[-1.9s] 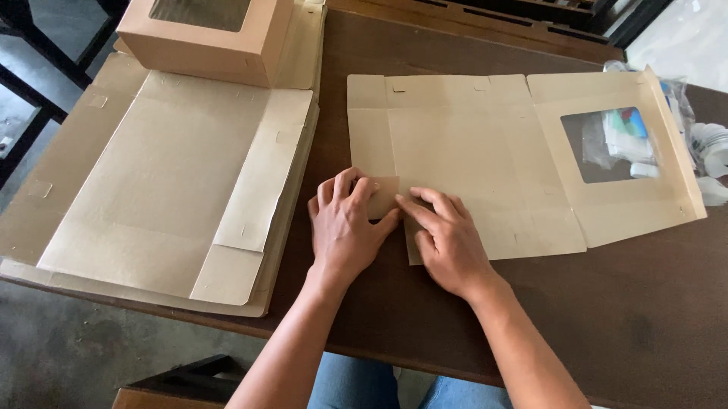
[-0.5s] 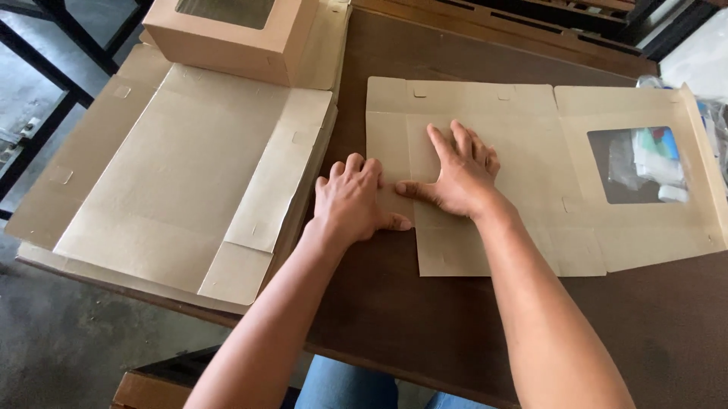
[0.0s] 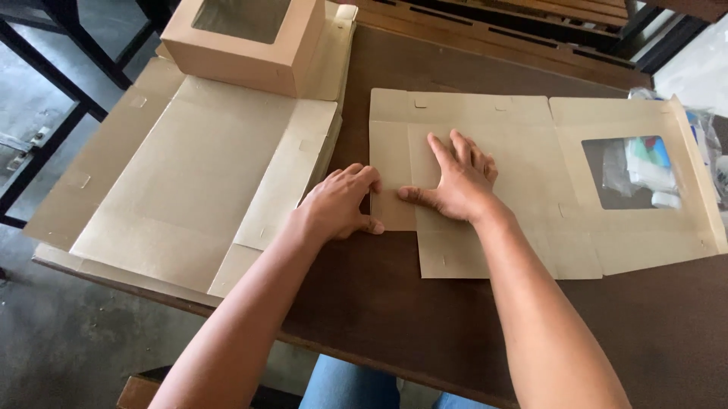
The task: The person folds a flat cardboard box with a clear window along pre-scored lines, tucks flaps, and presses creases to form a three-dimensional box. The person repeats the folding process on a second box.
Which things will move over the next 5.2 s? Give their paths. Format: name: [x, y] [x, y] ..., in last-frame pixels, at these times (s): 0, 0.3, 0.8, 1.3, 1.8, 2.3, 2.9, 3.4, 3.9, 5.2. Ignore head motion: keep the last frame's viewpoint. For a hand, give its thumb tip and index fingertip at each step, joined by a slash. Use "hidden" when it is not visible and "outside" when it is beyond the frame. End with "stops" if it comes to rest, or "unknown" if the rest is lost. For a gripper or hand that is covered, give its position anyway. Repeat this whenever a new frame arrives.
flat cardboard box blank with clear window: [538, 184] [540, 185] [541, 184] [541, 185] [544, 189] [547, 191] stops
left hand: [380, 235]/[374, 193] [398, 228]/[372, 200] [426, 229]/[376, 188] [399, 237]/[373, 200] [380, 233]/[372, 203] [380, 224]/[374, 205] [407, 234]/[414, 223] [434, 266]/[423, 228] [430, 239]/[417, 234] [426, 230]/[409, 232]
right hand: [394, 195]/[432, 138] [394, 193]/[432, 138] [394, 193]/[432, 138] [393, 192]/[433, 138] [403, 196]/[435, 146] [483, 240]/[480, 221] [527, 287]/[534, 254] [540, 276]/[537, 255] [551, 253]/[548, 232] [528, 228]/[548, 209]

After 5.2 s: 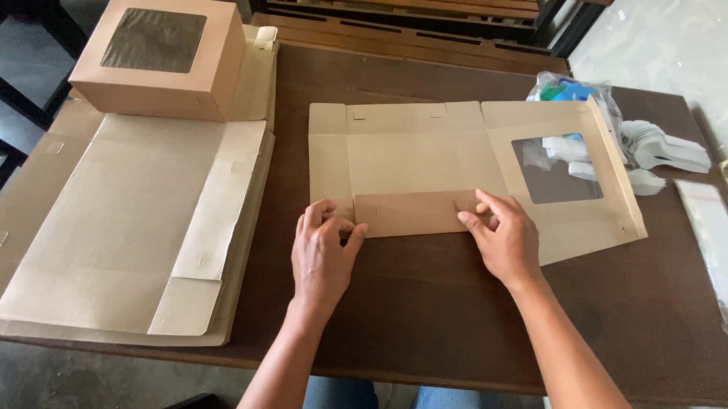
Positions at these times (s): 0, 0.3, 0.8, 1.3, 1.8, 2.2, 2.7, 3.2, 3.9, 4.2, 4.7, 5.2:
left hand: [365, 231]/[351, 235] [363, 231]/[349, 228] [374, 239]/[380, 229] [402, 276]/[397, 231] [409, 276]/[409, 233] [419, 274]/[414, 235] [416, 272]/[412, 238] [411, 269]/[406, 236] [364, 221]/[371, 216] stops
right hand: [462, 213]/[477, 193] [463, 214]/[478, 190] [465, 226]/[457, 223] [474, 254]/[454, 238] [453, 253]/[439, 244] [444, 256]/[426, 246] [435, 257]/[417, 246] [446, 265]/[433, 244] [443, 258]/[430, 234] [371, 270]/[364, 252] [373, 266]/[371, 250] [432, 257]/[423, 236]

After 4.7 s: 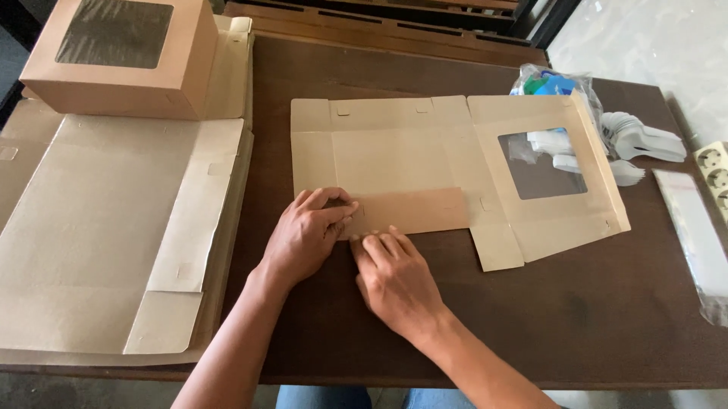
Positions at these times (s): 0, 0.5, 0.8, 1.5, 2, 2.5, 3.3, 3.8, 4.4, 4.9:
flat cardboard box blank with clear window: [460, 173] [461, 174] [461, 174] [468, 175] [470, 175] [467, 176] [458, 177] [459, 177] [464, 176] [470, 185]
left hand: [348, 222]/[355, 217] [350, 222]/[354, 217] [349, 221]/[354, 215] [433, 270]/[443, 234] [468, 274]/[467, 228] [399, 281]/[398, 233] [333, 256]/[345, 227] [333, 259]/[345, 228] [346, 251]/[346, 226] [334, 226]/[318, 192]
right hand: [364, 268]/[361, 252] [423, 256]/[413, 234] [468, 250]/[456, 231] [492, 236]/[463, 219] [487, 230]/[464, 214] [483, 238]/[461, 213] [379, 263]/[364, 242] [385, 263]/[373, 239] [472, 255]/[457, 233] [454, 271]/[448, 244]

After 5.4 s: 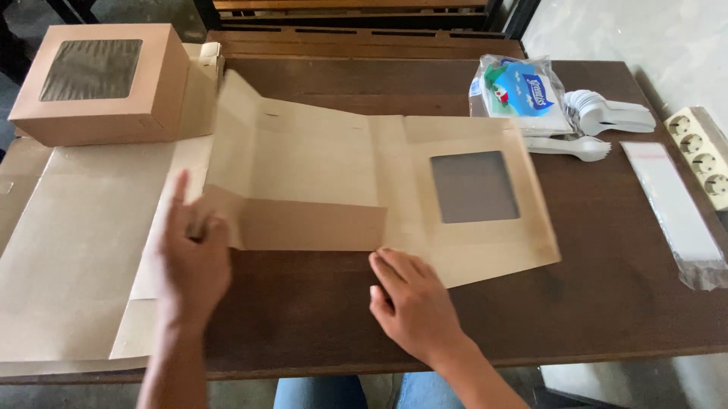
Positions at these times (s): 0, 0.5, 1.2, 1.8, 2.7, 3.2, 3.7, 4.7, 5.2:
flat cardboard box blank with clear window: [387, 193] [331, 201] stops
left hand: [213, 220]/[182, 173] [229, 268]/[242, 240] [359, 310]/[334, 261] [350, 279]/[336, 268] [338, 257]/[330, 253] [335, 257]/[326, 256] [337, 255]/[330, 238] [324, 254]/[330, 250] [325, 251]/[330, 248]
right hand: [374, 288]/[371, 256] [360, 292]/[337, 267] [404, 266]/[383, 249] [387, 276]/[374, 260] [367, 250]/[383, 252] [361, 251]/[383, 247] [361, 251]/[375, 227] [368, 246]/[368, 222] [365, 247]/[360, 232]

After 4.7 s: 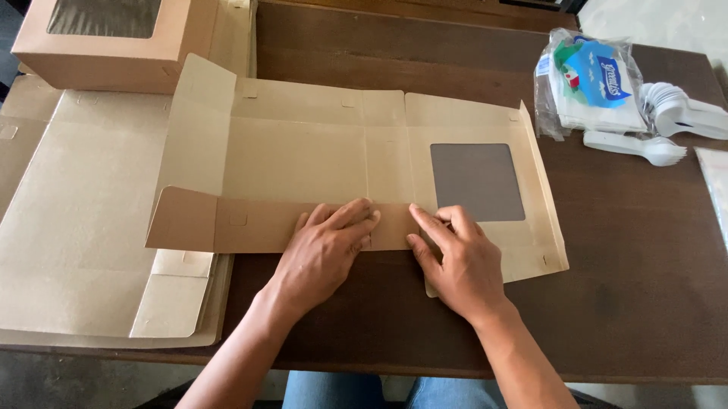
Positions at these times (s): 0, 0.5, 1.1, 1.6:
left hand: [364, 242]/[369, 238] [366, 239]/[370, 235] [373, 236]/[376, 224] [371, 238]/[377, 223]
right hand: [412, 237]/[414, 210] [409, 238]/[405, 221] [399, 260]/[383, 243] [393, 266]/[378, 249]

